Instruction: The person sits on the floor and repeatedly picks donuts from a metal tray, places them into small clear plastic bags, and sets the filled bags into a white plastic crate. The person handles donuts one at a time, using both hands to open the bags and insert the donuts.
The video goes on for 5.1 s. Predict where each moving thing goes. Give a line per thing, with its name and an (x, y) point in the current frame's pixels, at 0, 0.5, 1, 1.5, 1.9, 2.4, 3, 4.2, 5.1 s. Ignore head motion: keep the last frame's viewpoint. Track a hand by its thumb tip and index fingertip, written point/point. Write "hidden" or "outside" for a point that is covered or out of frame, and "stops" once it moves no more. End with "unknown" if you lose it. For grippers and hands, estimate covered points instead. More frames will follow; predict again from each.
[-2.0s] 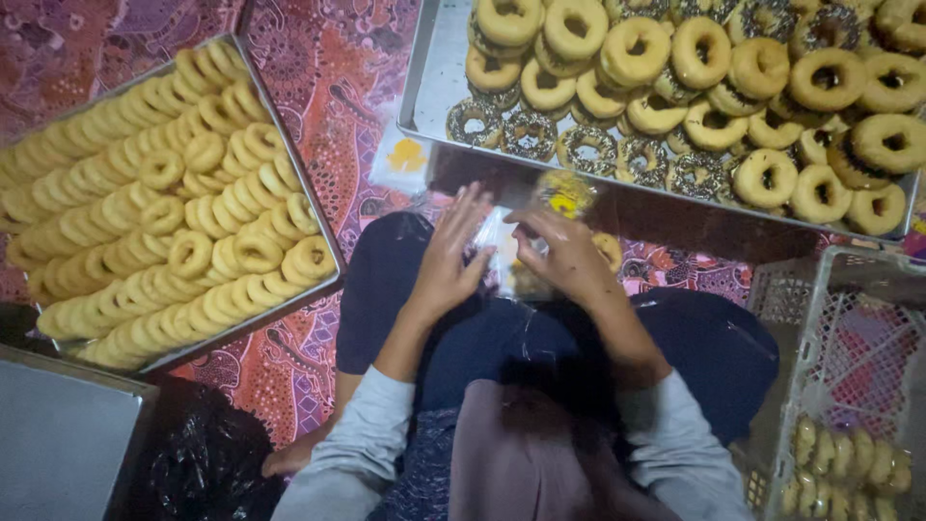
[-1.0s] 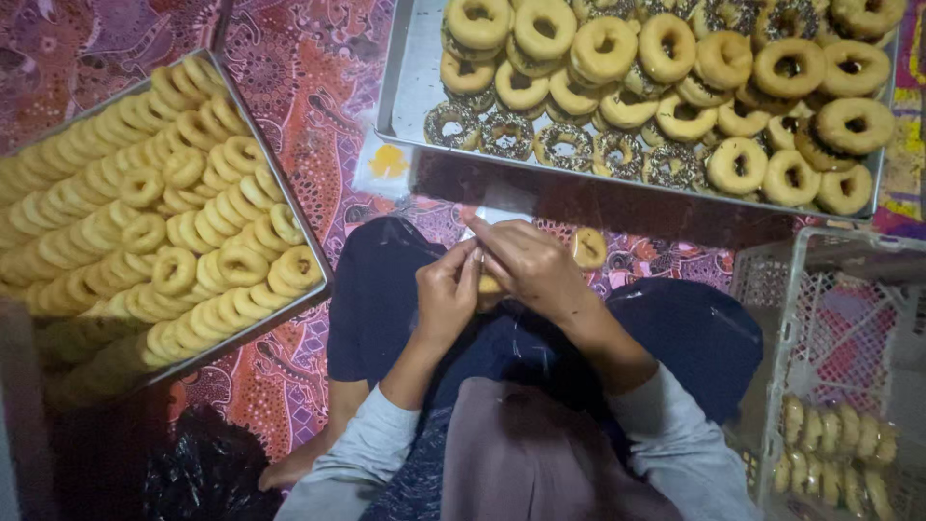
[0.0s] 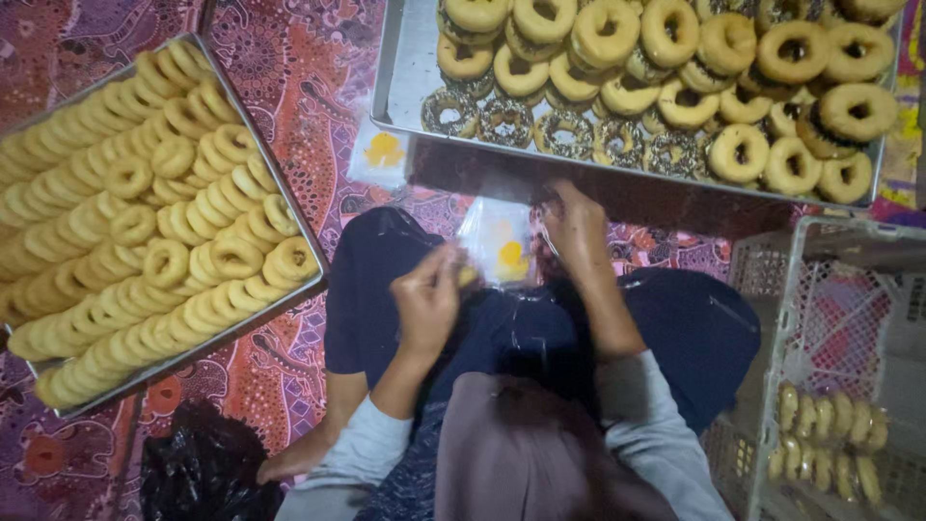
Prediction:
bagged sprinkled donut: (462, 272) (433, 297) (427, 272) (597, 234) (605, 242) stops
sprinkled donut: (738, 153) (738, 153) (738, 153) (738, 153) (738, 153) (738, 153) (702, 204) (466, 260) (451, 273)
clear plastic bag with yellow logo: hidden hidden hidden (517, 220) (592, 185) (869, 115) (723, 87) (480, 275) (441, 270)
left hand: (454, 259)/(459, 244) (406, 265)/(417, 265) (411, 286)/(408, 292) (509, 229)/(512, 224) (547, 191)/(527, 157) (631, 162)/(607, 117) (565, 92)/(599, 89) (443, 241)/(451, 237) (439, 251)/(439, 238)
right hand: (538, 221)/(535, 200) (455, 263)/(429, 266) (455, 278)/(457, 273) (603, 217)/(631, 204) (559, 201)/(559, 191) (631, 216)/(636, 186) (700, 228)/(756, 169) (481, 253)/(486, 243) (458, 253)/(449, 229)

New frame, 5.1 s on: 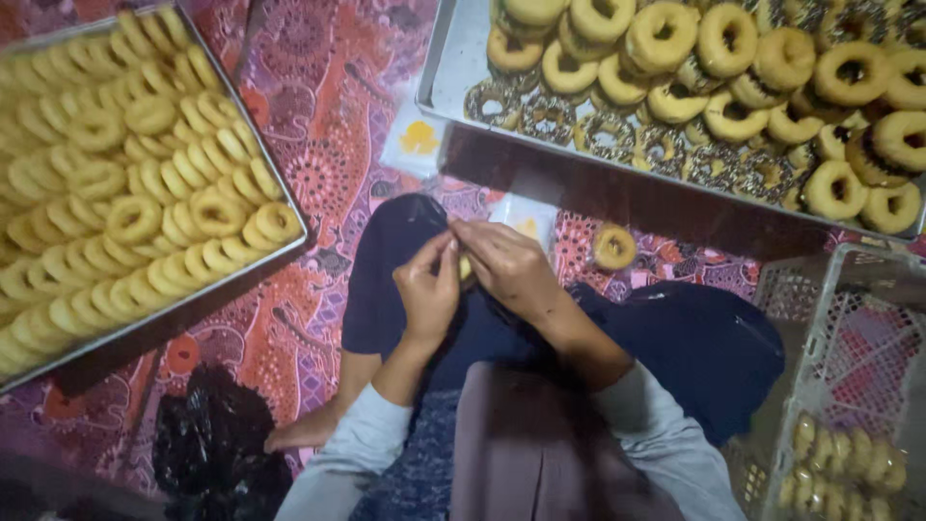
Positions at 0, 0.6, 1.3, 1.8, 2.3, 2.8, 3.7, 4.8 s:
bagged donut: hidden hidden hidden (665, 263) (840, 320) (854, 385) stops
bagged sprinkled donut: (613, 247) (613, 247) (613, 247) (647, 262) (823, 328) (864, 388) (889, 390) (889, 390)
sprinkled donut: (463, 268) (433, 262) (446, 265) (661, 254) (842, 330) (889, 389) (919, 393) (919, 393)
clear plastic bag with yellow logo: (462, 260) (429, 254) (458, 264) (674, 252) (839, 323) (862, 343) (919, 393) (919, 393)
sprinkled donut: (661, 39) (661, 39) (661, 39) (661, 39) (661, 39) (661, 39) (661, 39) (664, 110)
clear plastic bag with yellow logo: hidden hidden hidden hidden hidden (517, 237) (598, 193) (523, 73)
left hand: (451, 244)/(452, 232) (389, 246)/(376, 234) (418, 268)/(419, 278) (625, 235)/(624, 222) (641, 263)/(641, 255) (520, 239)/(522, 232) (581, 194)/(582, 191) (477, 69)/(520, 53)
right hand: (470, 248)/(463, 223) (448, 263)/(452, 238) (467, 262)/(471, 265) (642, 242)/(671, 237) (795, 347)/(816, 327) (839, 353)/(876, 350) (638, 216)/(637, 201) (645, 130)/(691, 63)

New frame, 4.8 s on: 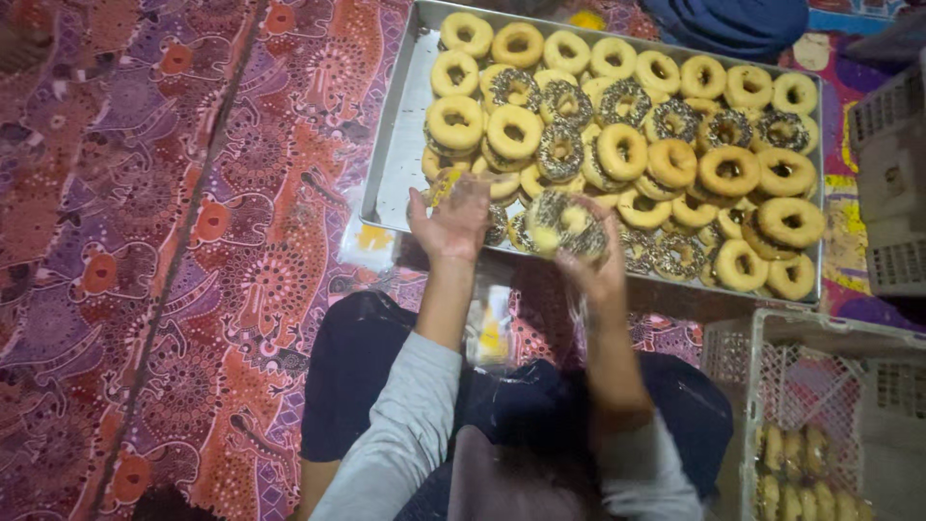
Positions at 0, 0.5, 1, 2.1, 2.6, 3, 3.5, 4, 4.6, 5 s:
sprinkled donut: (566, 224) (526, 226) (492, 234) (396, 360) (377, 340) (368, 360) (383, 371) (381, 356) (536, 318) hidden
clear plastic bag with yellow logo: (451, 188) (505, 202) (478, 226) (393, 359) (376, 337) (362, 358) (381, 363) (379, 357) (536, 319) hidden
left hand: (410, 187)/(447, 172) (534, 269)/(496, 232) (516, 326)/(500, 281) (370, 346)/(375, 334) (357, 345)/(363, 335) (336, 350)/(342, 340) (349, 342)/(368, 336) (360, 361)/(358, 373) (479, 320)/(480, 310) (475, 311)/(462, 300)
right hand: (548, 246)/(580, 189) (515, 248)/(540, 201) (508, 275)/(511, 222) (416, 306)/(411, 279) (409, 345)/(409, 308) (453, 293)/(454, 272) (414, 338)/(395, 334) (410, 340)/(420, 349) (530, 304)/(545, 292) (499, 312)/(498, 302)

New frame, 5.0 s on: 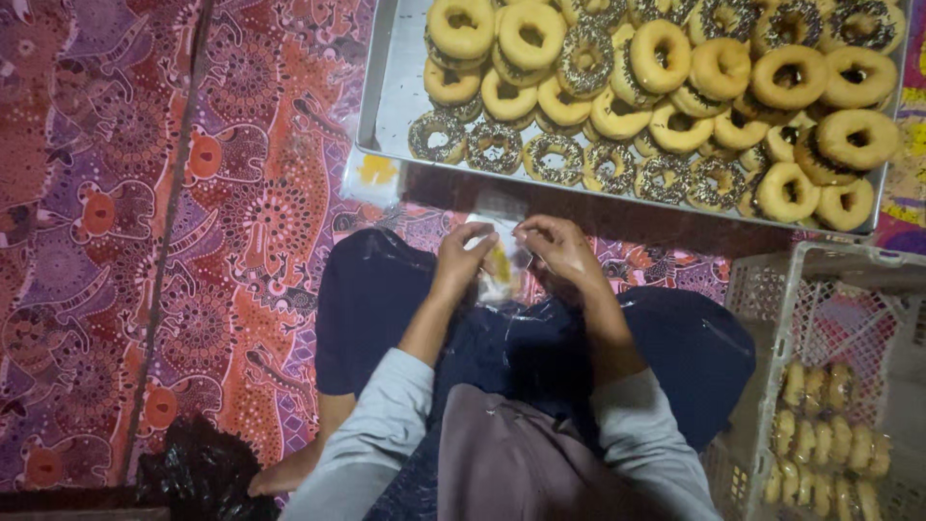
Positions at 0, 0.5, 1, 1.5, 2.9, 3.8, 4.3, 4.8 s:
sprinkled donut: (584, 61) (584, 61) (584, 61) (613, 100) (402, 269) (398, 313) (404, 313) (591, 247)
clear plastic bag with yellow logo: (496, 249) (517, 213) (500, 146) (465, 98) (395, 245) (400, 305) (405, 315) (591, 247)
left hand: (494, 235)/(481, 223) (497, 206)/(496, 196) (478, 117)/(462, 92) (420, 92)/(468, 84) (391, 244)/(392, 232) (369, 273)/(376, 268) (380, 319)/(383, 325) (508, 241)/(509, 232)
right hand: (521, 236)/(520, 226) (556, 222)/(561, 202) (544, 162)/(548, 155) (583, 136)/(629, 91) (398, 245)/(380, 216) (410, 266)/(395, 260) (434, 299)/(439, 295) (595, 231)/(620, 215)

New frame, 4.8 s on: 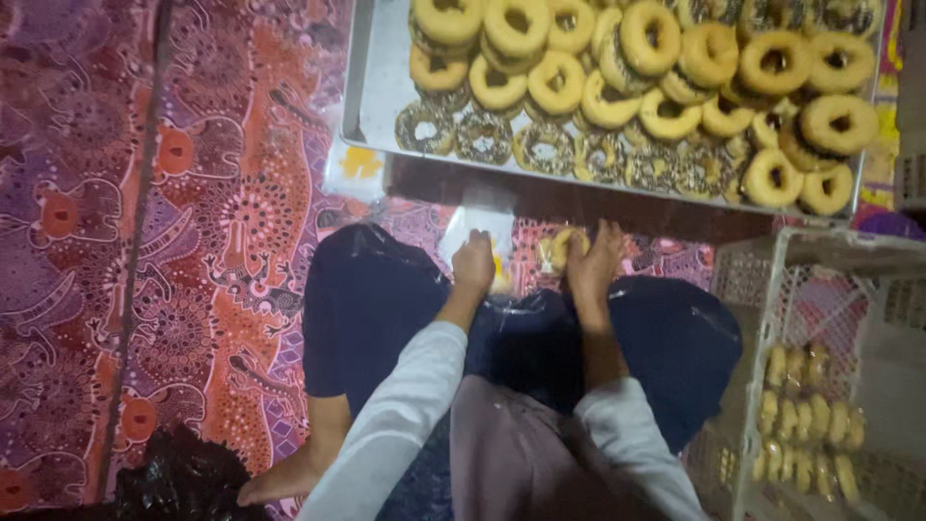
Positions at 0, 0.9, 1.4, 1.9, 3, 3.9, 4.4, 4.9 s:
sprinkled donut: (517, 22) (517, 22) (524, 9) (449, 174) (392, 295) (353, 316) (363, 327) (365, 304)
clear plastic bag with yellow logo: (480, 243) (508, 190) (379, 110) (395, 127) (360, 294) (337, 318) (355, 323) (360, 307)
left hand: (487, 243)/(488, 234) (496, 215)/(472, 182) (343, 104)/(376, 96) (372, 122)/(396, 102) (380, 276)/(378, 264) (336, 289)/(343, 276) (327, 299)/(348, 291) (344, 313)/(345, 324)
right hand: (574, 232)/(598, 215) (503, 223)/(503, 190) (503, 35)/outside (465, 209)/(487, 146) (401, 267)/(397, 243) (399, 249)/(391, 222) (393, 297)/(381, 294) (410, 302)/(411, 302)

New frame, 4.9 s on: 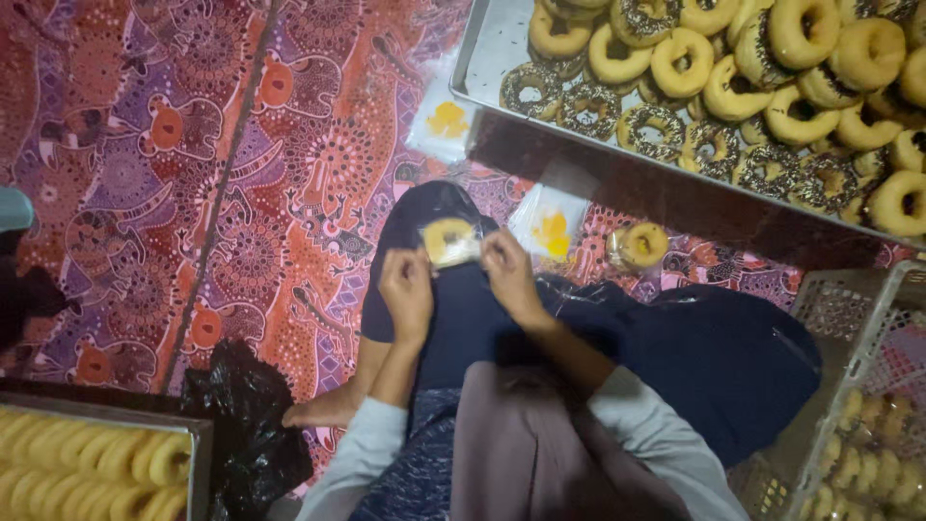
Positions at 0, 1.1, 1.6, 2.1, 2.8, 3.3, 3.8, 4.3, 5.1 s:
sprinkled donut: (619, 249) (650, 252) (650, 235) (665, 249) outside outside stops
clear plastic bag with yellow logo: hidden (639, 253) (640, 234) (652, 247) outside outside stops
sprinkled donut: (644, 243) (644, 247) (657, 234) (663, 256) outside outside stops
clear plastic bag with yellow logo: (644, 243) (644, 247) (657, 234) (663, 256) outside outside stops
sprinkled donut: (449, 242) (651, 241) (675, 235) (673, 264) outside outside stops
clear plastic bag with yellow logo: (449, 242) (649, 241) (672, 235) (671, 264) outside outside stops
sprinkled donut: (647, 14) (647, 14) (647, 14) (647, 14) (647, 14) (647, 14) (647, 14) (647, 14) (670, 96)
clear plastic bag with yellow logo: hidden hidden hidden hidden hidden (576, 230) (636, 232) (670, 146) (533, 52)
left hand: (423, 249)/(422, 259) (649, 228)/(611, 225) (623, 223)/(629, 217) (649, 227)/(640, 214) (642, 229)/(638, 223) (569, 217)/(567, 210) (626, 233)/(624, 219) (650, 205)/(661, 185) (483, 52)/(528, 28)
right hand: (485, 251)/(485, 252) (666, 219)/(664, 219) (692, 224)/(677, 213) (717, 230)/(713, 231) outside (869, 363)/(862, 364) (651, 214)/(663, 196) (664, 196)/(670, 158) (663, 101)/(709, 43)

